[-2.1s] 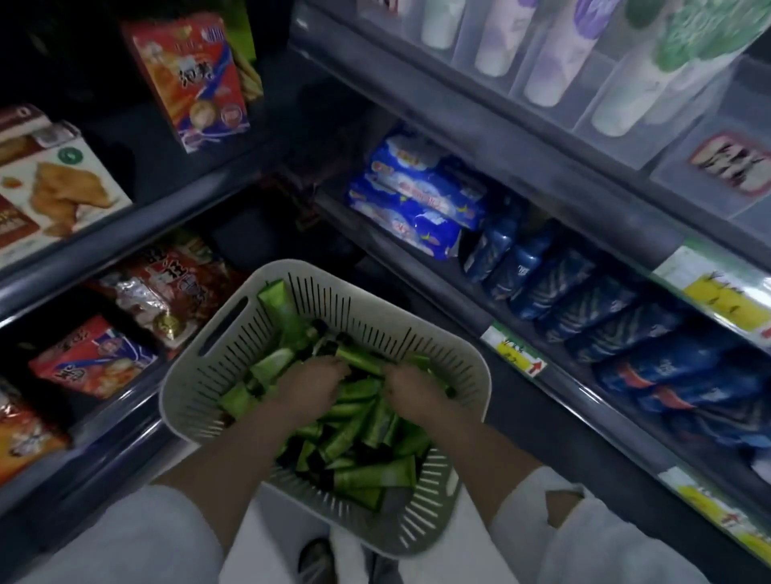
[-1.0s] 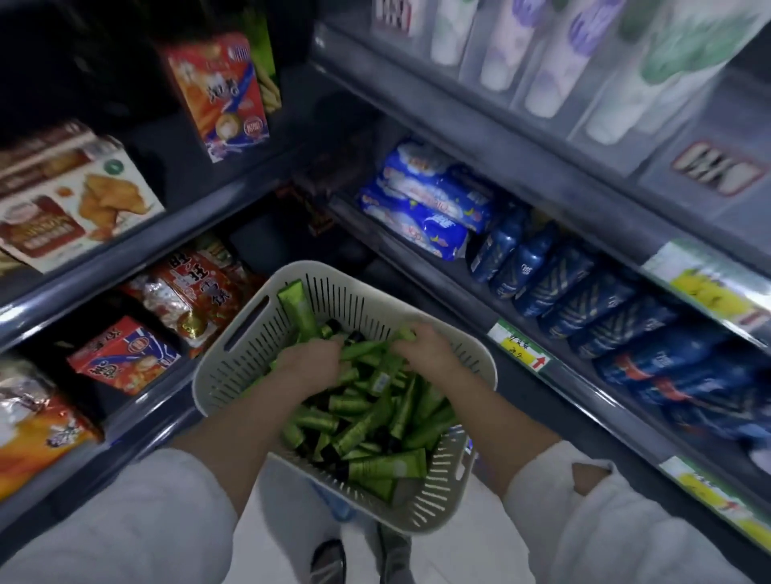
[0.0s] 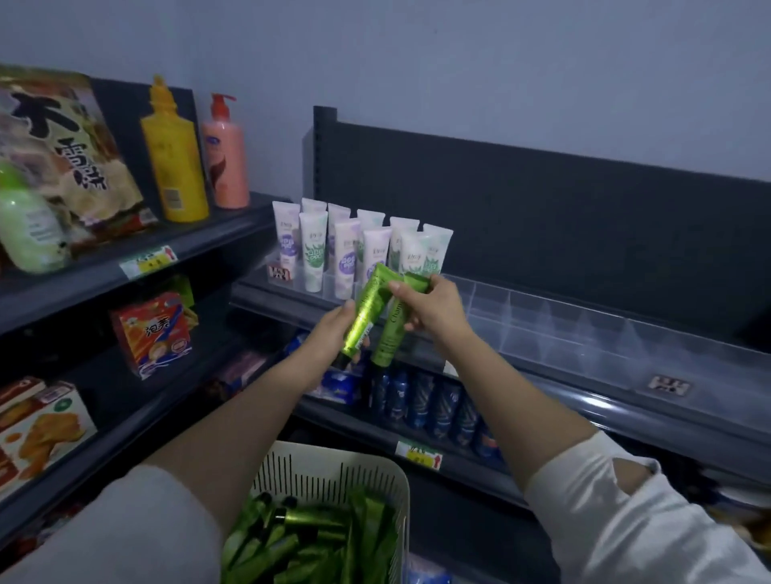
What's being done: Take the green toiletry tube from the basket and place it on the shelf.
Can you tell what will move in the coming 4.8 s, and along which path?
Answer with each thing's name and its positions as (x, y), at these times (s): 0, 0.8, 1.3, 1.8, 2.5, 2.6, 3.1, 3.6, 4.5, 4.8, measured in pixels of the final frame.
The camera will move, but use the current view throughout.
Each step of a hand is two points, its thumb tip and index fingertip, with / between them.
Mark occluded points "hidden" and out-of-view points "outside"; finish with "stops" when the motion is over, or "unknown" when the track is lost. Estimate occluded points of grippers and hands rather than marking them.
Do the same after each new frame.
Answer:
green tube with black cap: (365, 313) (449, 238) (466, 239) (450, 253) (457, 281) (459, 280) (453, 278) (455, 280) stops
green tube with black cap: (395, 323) (494, 255) (499, 259) (480, 275) (475, 274) (474, 271) (470, 272) (468, 273) (466, 255) (465, 249)
left hand: (358, 300)/(371, 320) (461, 259)/(445, 237) (474, 252)/(462, 239) (460, 260)/(448, 243) (449, 252)/(457, 247) (450, 254)/(460, 250) (445, 255)/(452, 241) (441, 251)/(448, 249) (404, 249)/(409, 243) (308, 316)/(309, 312)
right hand: (388, 283)/(405, 287) (509, 217)/(497, 202) (491, 225)/(499, 231) (471, 248)/(471, 257) (475, 248)/(466, 253) (474, 249)/(465, 253) (474, 243)/(464, 247) (472, 253)/(461, 256) (438, 223)/(426, 226) (333, 309)/(332, 308)

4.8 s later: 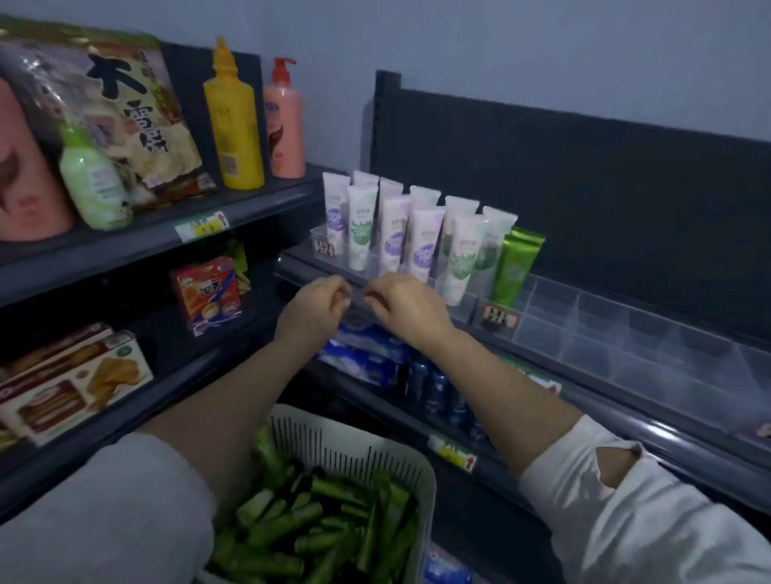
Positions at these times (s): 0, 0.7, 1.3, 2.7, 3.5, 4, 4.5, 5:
green tube with black cap: hidden hidden hidden (430, 322) (586, 267) (582, 230) (573, 208) (546, 202)
green tube with black cap: hidden hidden hidden (477, 318) (665, 245) (635, 227) (594, 225) (555, 253)
left hand: (343, 299)/(345, 295) (292, 507)/(295, 493) (283, 538)/(289, 523) (442, 290)/(433, 277) (597, 226)/(614, 195) (582, 217)/(573, 196) (601, 185)/(572, 164) (570, 189)/(549, 164)
right hand: (369, 295)/(369, 293) (331, 492)/(330, 495) (343, 517)/(341, 496) (482, 282)/(487, 296) (628, 220)/(646, 215) (597, 198)/(606, 209) (574, 206)/(567, 217) (535, 223)/(540, 244)

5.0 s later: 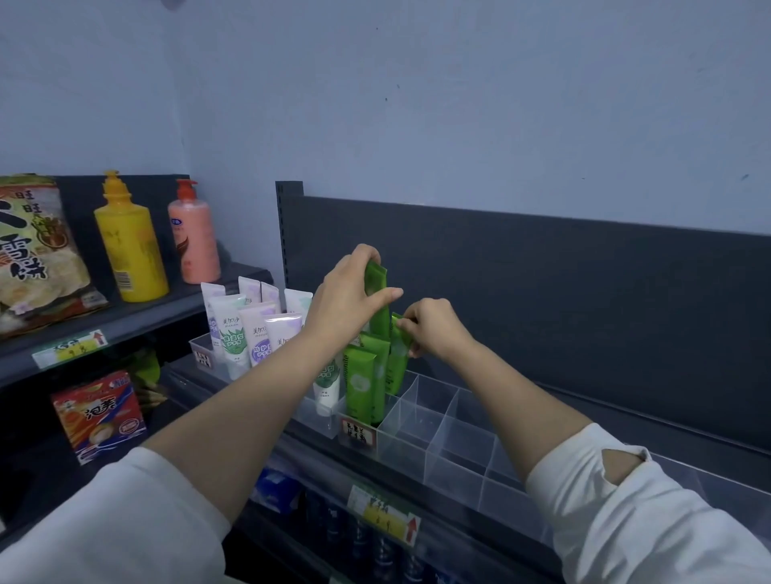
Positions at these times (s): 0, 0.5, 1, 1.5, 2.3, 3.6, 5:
green tube with black cap: (378, 303) (381, 295) (418, 332) (417, 400) (415, 408) stops
green tube with black cap: (398, 355) (396, 361) (395, 330) stops
left hand: (401, 288)/(379, 265) (404, 273)/(380, 251) (448, 302)/(418, 279) (410, 350)/(421, 349) (381, 377)/(380, 375) outside (233, 464)/(221, 464)
right hand: (401, 317)/(410, 338) (399, 317)/(405, 319) (435, 335)/(417, 324) (410, 399)/(413, 399) (400, 384)/(416, 382) outside (271, 447)/(280, 454)

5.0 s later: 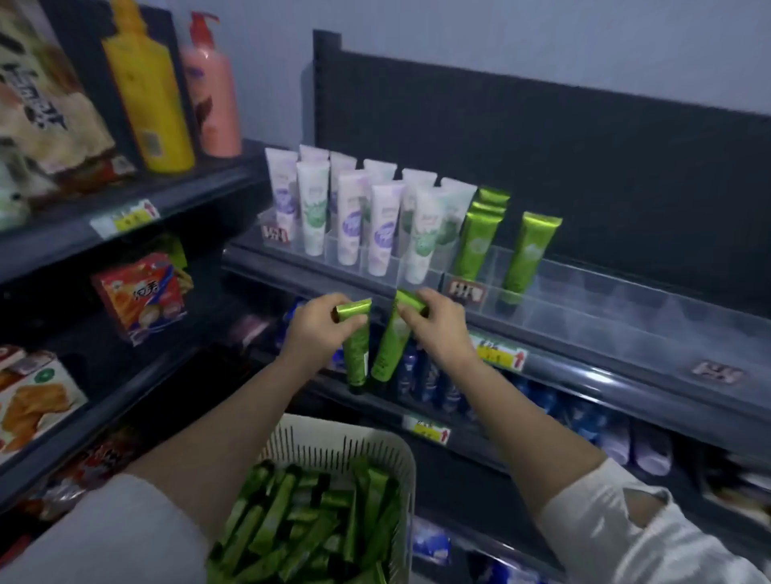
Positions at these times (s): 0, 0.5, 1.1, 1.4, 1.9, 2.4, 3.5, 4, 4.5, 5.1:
green tube with black cap: (355, 344) (522, 289) (583, 280) (575, 280) stops
green tube with black cap: (395, 337) (578, 275) (616, 267) (615, 276) (607, 273) (619, 249) stops
left hand: (363, 318)/(354, 318) (561, 241)/(540, 233) (625, 199)/(606, 201) (634, 208)/(606, 204) (592, 245)/(589, 237) (609, 229)/(594, 219) (277, 460)/(277, 458) (316, 552)/(310, 542) (301, 550)/(296, 518) (280, 436)/(281, 428)
right hand: (398, 303)/(408, 308) (577, 223)/(588, 246) (611, 220)/(610, 242) (608, 230)/(628, 253) (604, 235)/(600, 258) (619, 217)/(600, 214) (324, 454)/(321, 446) (353, 520)/(349, 526) unknown

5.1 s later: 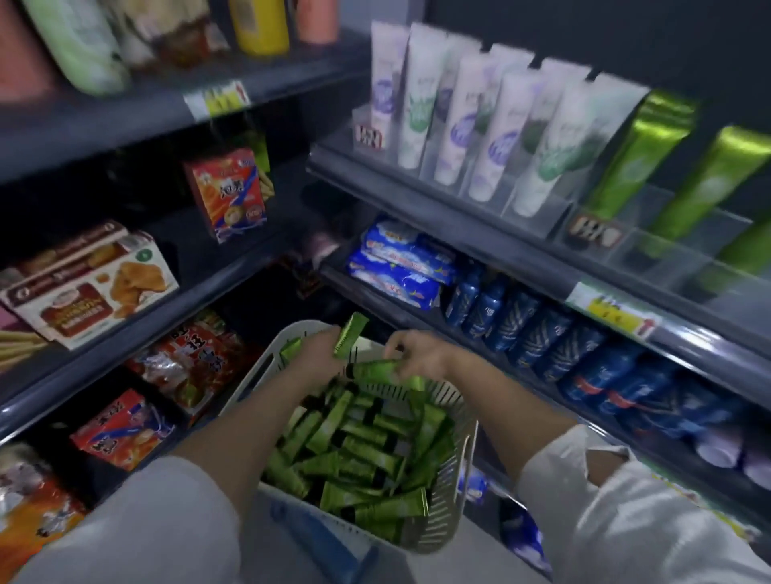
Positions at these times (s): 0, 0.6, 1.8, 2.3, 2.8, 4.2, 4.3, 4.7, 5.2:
green tube with black cap: (349, 336) (498, 270) outside outside outside stops
green tube with black cap: (376, 371) (536, 289) outside outside outside stops
left hand: (348, 354)/(349, 347) (516, 259)/(520, 245) outside outside outside (335, 422)/(338, 400) (333, 423)/(337, 393) (344, 432)/(341, 414) (361, 420)/(361, 408)
right hand: (393, 375)/(386, 357) (562, 253)/(571, 245) outside outside outside (413, 412)/(412, 403) (413, 411)/(409, 405) (392, 419)/(390, 414) (405, 410)/(398, 397)

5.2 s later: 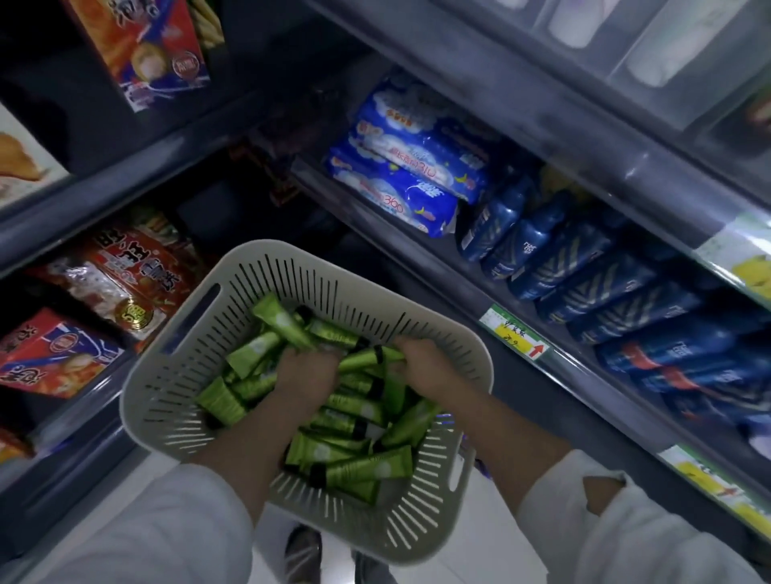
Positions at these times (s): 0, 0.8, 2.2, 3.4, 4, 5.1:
green tube with black cap: (284, 324) (627, 234) outside hidden hidden hidden
green tube with black cap: (369, 358) (654, 276) outside hidden hidden hidden
left hand: (339, 369)/(340, 353) (653, 140)/(676, 129) outside (280, 285)/(288, 275) (268, 379)/(271, 372) (293, 236)/(290, 221)
right hand: (394, 362)/(386, 344) (770, 127)/(758, 111) unknown

